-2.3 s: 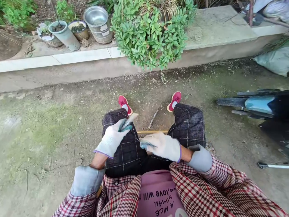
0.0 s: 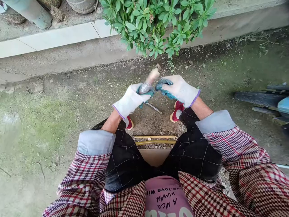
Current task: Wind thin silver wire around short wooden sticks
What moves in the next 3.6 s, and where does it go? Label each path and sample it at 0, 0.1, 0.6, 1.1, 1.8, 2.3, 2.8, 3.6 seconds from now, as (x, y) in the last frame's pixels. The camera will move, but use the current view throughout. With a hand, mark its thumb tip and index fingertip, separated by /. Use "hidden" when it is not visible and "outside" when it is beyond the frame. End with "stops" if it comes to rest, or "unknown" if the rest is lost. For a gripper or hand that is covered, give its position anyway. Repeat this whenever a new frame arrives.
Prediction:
thick wooden stick with silver wire coil: (143, 90) (136, 85) (149, 100) (145, 105) (147, 105) (140, 89) (144, 91) (143, 88)
thin short wooden stick: (153, 107) (152, 107) (157, 105) (156, 113) (152, 112) (150, 107) (153, 106) (149, 110)
left hand: (150, 94)/(150, 93) (143, 87)/(143, 87) (153, 103)/(152, 103) (145, 106)/(148, 106) (145, 105)/(145, 105) (140, 93)/(140, 93) (144, 94)/(145, 92) (144, 88)/(145, 90)
right hand: (157, 86)/(158, 92) (154, 92)/(156, 97) (158, 89)/(159, 94) (154, 96)/(156, 100) (153, 95)/(156, 99) (143, 99)/(148, 102) (150, 92)/(155, 95) (148, 90)/(155, 92)

